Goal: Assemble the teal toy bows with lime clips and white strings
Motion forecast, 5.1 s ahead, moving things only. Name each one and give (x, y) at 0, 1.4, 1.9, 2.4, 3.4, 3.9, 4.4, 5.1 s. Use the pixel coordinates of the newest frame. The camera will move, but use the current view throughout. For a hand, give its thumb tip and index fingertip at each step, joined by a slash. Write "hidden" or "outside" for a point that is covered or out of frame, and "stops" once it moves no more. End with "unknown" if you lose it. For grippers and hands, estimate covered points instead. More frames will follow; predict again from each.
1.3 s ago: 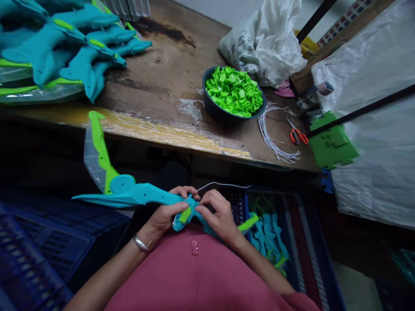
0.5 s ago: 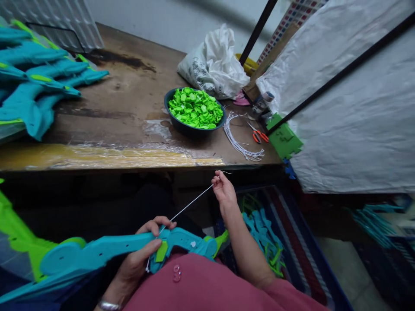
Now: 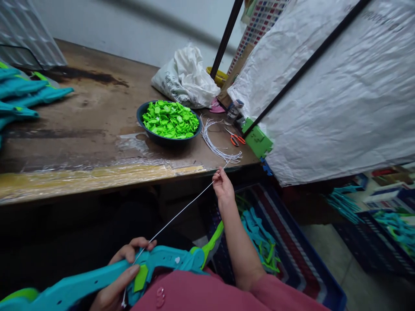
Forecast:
teal and lime toy bow: (144, 263) (56, 269) (50, 277) (46, 283) (135, 251) (143, 252) (114, 274) outside
white string: (182, 211) (181, 181) (175, 173) (187, 185) (207, 205) (214, 207) (195, 209) hidden
left hand: (142, 260)/(132, 262) (40, 281)/(0, 297) unknown
right hand: (221, 166)/(219, 168) (184, 171)/(182, 174) (179, 168)/(177, 171) (171, 169)/(172, 167) (209, 207)/(211, 209) (218, 207)/(220, 210) (194, 210)/(194, 210) unknown

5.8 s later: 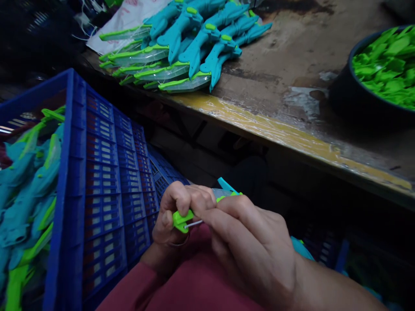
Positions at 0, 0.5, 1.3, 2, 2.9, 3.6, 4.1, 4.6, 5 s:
teal and lime toy bow: (224, 195) (221, 195) (244, 235) (250, 223) (248, 228) (252, 226) (252, 225) (247, 231) (247, 232)
white string: (195, 224) (190, 217) (248, 176) (347, 204) (357, 211) (373, 220) (345, 208) (346, 209) (344, 205)
left hand: (172, 211)/(185, 215) (183, 197)/(198, 198) (235, 166)/(246, 163) (236, 172)/(235, 177) (240, 177)/(233, 186) (248, 188)/(240, 189) (243, 177)/(235, 186) (240, 180)/(234, 189) (243, 181)/(234, 186)
right hand: (212, 229)/(198, 221) (211, 220)/(195, 208) (278, 167)/(272, 177) (252, 181)/(245, 185) (255, 193)/(239, 188) (260, 189)/(257, 200) (259, 183)/(254, 191) (247, 193)/(243, 191) (255, 190)/(248, 194)

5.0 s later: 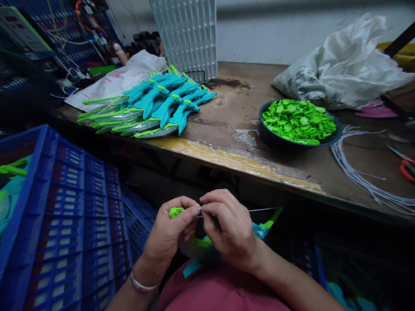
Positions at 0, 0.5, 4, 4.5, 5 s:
teal and lime toy bow: (206, 251) (207, 249) (138, 77) stops
right hand: (207, 212)/(200, 216) (200, 215)/(198, 213) (232, 219)/(227, 220) (287, 131)/(281, 131) (270, 115)/(270, 122)

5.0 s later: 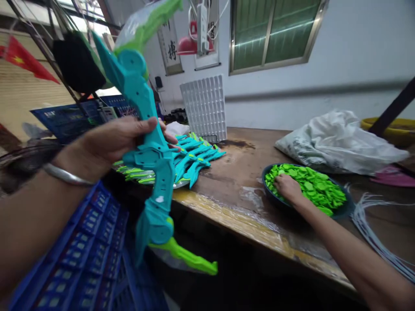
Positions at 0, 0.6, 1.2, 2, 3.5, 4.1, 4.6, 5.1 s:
teal and lime toy bow: (156, 155) (214, 266) (222, 278) (241, 292) (239, 309) (241, 310) (221, 306) (228, 286)
lime plastic clip: hidden (239, 275) (234, 298) outside outside outside hidden hidden
left hand: (148, 123)/(158, 132) (207, 237)/(211, 237) (222, 273)/(223, 262) (241, 306)/(232, 276) unknown
right hand: (275, 179)/(276, 185) (241, 277)/(244, 270) (242, 309)/(234, 297) outside outside/(248, 305) outside/(246, 309) (246, 285)/(250, 293) (282, 182)/(286, 183)

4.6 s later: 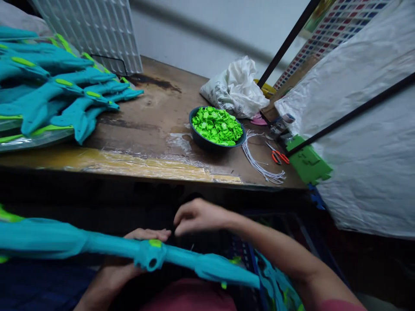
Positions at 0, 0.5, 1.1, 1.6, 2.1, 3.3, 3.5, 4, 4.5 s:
teal and lime toy bow: (150, 253) (158, 230) (160, 224) (161, 240) (162, 245) (164, 247) (165, 241) (163, 246) (143, 246)
lime plastic clip: hidden hidden (202, 122) (165, 237) (165, 247) (174, 248) (172, 243) (164, 253) hidden
left hand: (154, 256)/(156, 242) (154, 228)/(156, 217) (150, 221)/(153, 211) (162, 241)/(163, 222) (165, 249)/(164, 225) (177, 252)/(170, 231) (176, 247)/(168, 229) (153, 235)/(161, 235) (133, 241)/(139, 226)
right hand: (175, 221)/(179, 223) (204, 124)/(207, 126) (201, 129)/(197, 127) (177, 241)/(167, 237) (177, 251)/(168, 248) (172, 248)/(168, 231) (172, 241)/(168, 229) (183, 222)/(181, 214) (257, 169)/(258, 174)

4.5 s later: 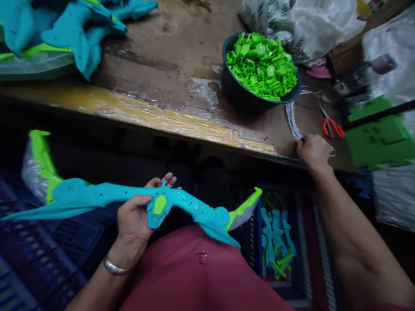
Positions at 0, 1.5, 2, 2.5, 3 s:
teal and lime toy bow: (163, 199) (202, 197) (183, 213) (191, 218) (166, 210)
lime plastic clip: (160, 205) (200, 204) (190, 229) (190, 227) (161, 221)
bundle of white strings: (295, 128) (224, 159) (216, 175) (204, 182) (232, 165)
left hand: (154, 193)/(159, 181) (201, 191)/(210, 182) (188, 218)/(198, 212) (184, 220)/(194, 213) (152, 208)/(161, 197)
right hand: (297, 140)/(298, 145) (259, 142)/(257, 142) (200, 237)/(191, 225) (209, 183)/(204, 177) (259, 164)/(259, 174)

